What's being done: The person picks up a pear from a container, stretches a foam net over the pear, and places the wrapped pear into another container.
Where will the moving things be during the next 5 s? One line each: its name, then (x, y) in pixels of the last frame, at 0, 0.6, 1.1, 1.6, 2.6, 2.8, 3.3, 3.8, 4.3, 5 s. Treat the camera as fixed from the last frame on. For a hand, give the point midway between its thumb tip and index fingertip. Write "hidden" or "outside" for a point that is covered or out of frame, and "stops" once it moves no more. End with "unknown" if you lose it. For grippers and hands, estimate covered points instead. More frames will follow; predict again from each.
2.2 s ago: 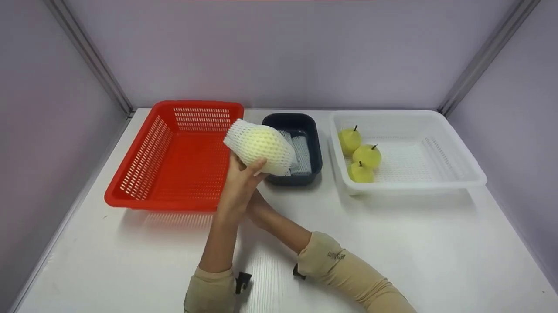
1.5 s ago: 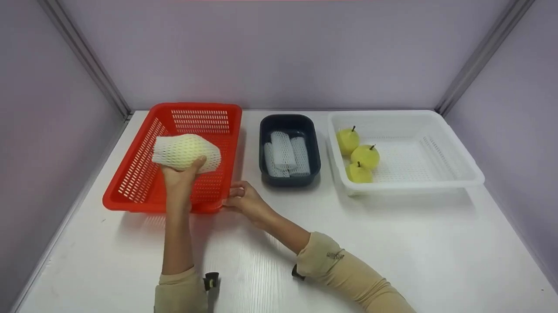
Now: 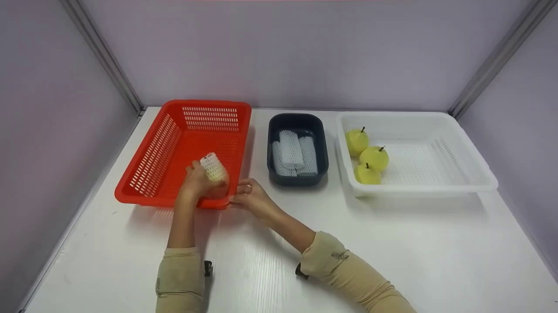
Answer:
left hand: (211, 174) (208, 163) (210, 163) (214, 150) (342, 173) (349, 177) (359, 180) (358, 178) stops
right hand: (231, 191) (232, 191) (250, 185) (298, 167) (369, 151) (373, 152) (374, 153) (386, 145) (396, 116) (376, 139)

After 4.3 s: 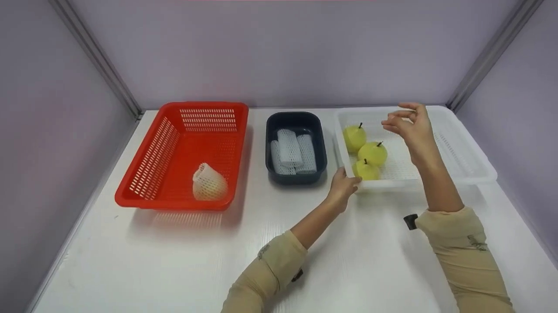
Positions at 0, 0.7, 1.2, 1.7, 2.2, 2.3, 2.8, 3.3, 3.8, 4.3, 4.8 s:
yellow pear: (372, 154) (372, 154) (372, 154) (371, 155) (375, 150) (378, 148) (386, 144) (366, 152) (346, 166) (331, 172) (318, 185)
left hand: (356, 172) (355, 171) (356, 172) (356, 172) (356, 172) (356, 172) (350, 171) (345, 161) (342, 168) (328, 172) (315, 187)
right hand: (393, 111) (374, 135) (370, 149) (370, 150) (375, 144) (376, 142) (384, 136) (364, 146) (343, 161) (331, 169) (319, 185)

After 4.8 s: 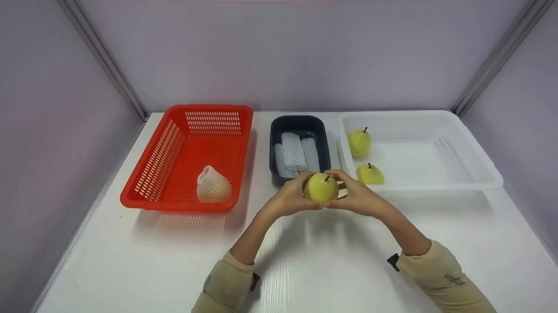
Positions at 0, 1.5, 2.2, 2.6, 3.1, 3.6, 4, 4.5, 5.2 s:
yellow pear: (322, 189) (310, 205) (308, 206) (308, 207) (307, 208) stops
left hand: (319, 191) (305, 205) unknown
right hand: (323, 189) (307, 205) (306, 207) (306, 208) (305, 208) (307, 203) (315, 181) (314, 167) (311, 160)

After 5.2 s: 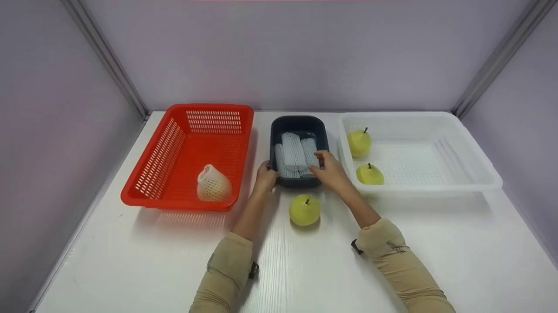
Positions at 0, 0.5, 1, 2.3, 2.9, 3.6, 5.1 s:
white foam net sleeve: (293, 151) (293, 151) (294, 150) (307, 141) (307, 144) (310, 160) (335, 194)
left hand: (275, 167) (274, 167) (274, 166) (272, 163) (282, 161) (305, 182) (310, 190)
right hand: (311, 160) (300, 158) (303, 157) (320, 158) (320, 163) (319, 171) (314, 175)

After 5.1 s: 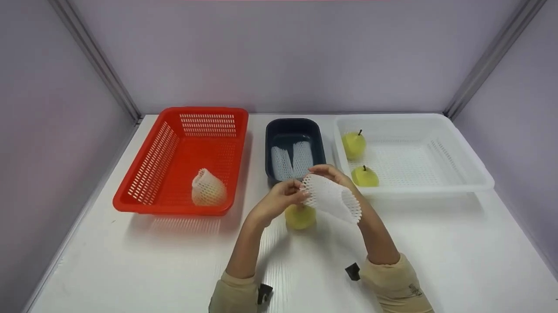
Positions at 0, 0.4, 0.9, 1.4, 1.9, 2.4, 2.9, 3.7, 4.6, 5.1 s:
white foam net sleeve: (331, 197) (310, 188) (314, 180) (317, 181) (313, 187) (308, 188) (303, 203) stops
left hand: (306, 194) (305, 190) (303, 183) (290, 175) (300, 177) (295, 179) (285, 194) (281, 201) (279, 204) (292, 211)
right hand: (311, 178) (315, 172) (317, 172) (319, 172) (316, 179) (319, 178) (310, 194) (311, 198) (316, 202) (310, 207)

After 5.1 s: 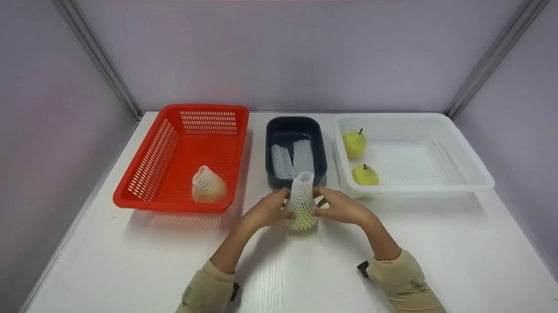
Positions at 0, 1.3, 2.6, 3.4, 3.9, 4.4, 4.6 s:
yellow pear: (301, 216) (301, 215) (301, 215) (301, 215) (302, 217) (304, 195) (308, 177)
white foam net sleeve: (302, 203) (302, 208) (303, 208) (301, 210) (302, 212) (303, 192) (307, 174)
left hand: (292, 209) (288, 221) (294, 211) (293, 213) (293, 218) (295, 195) (296, 180)
right hand: (310, 205) (308, 213) (305, 209) (306, 213) (305, 214) (309, 189) (318, 169)

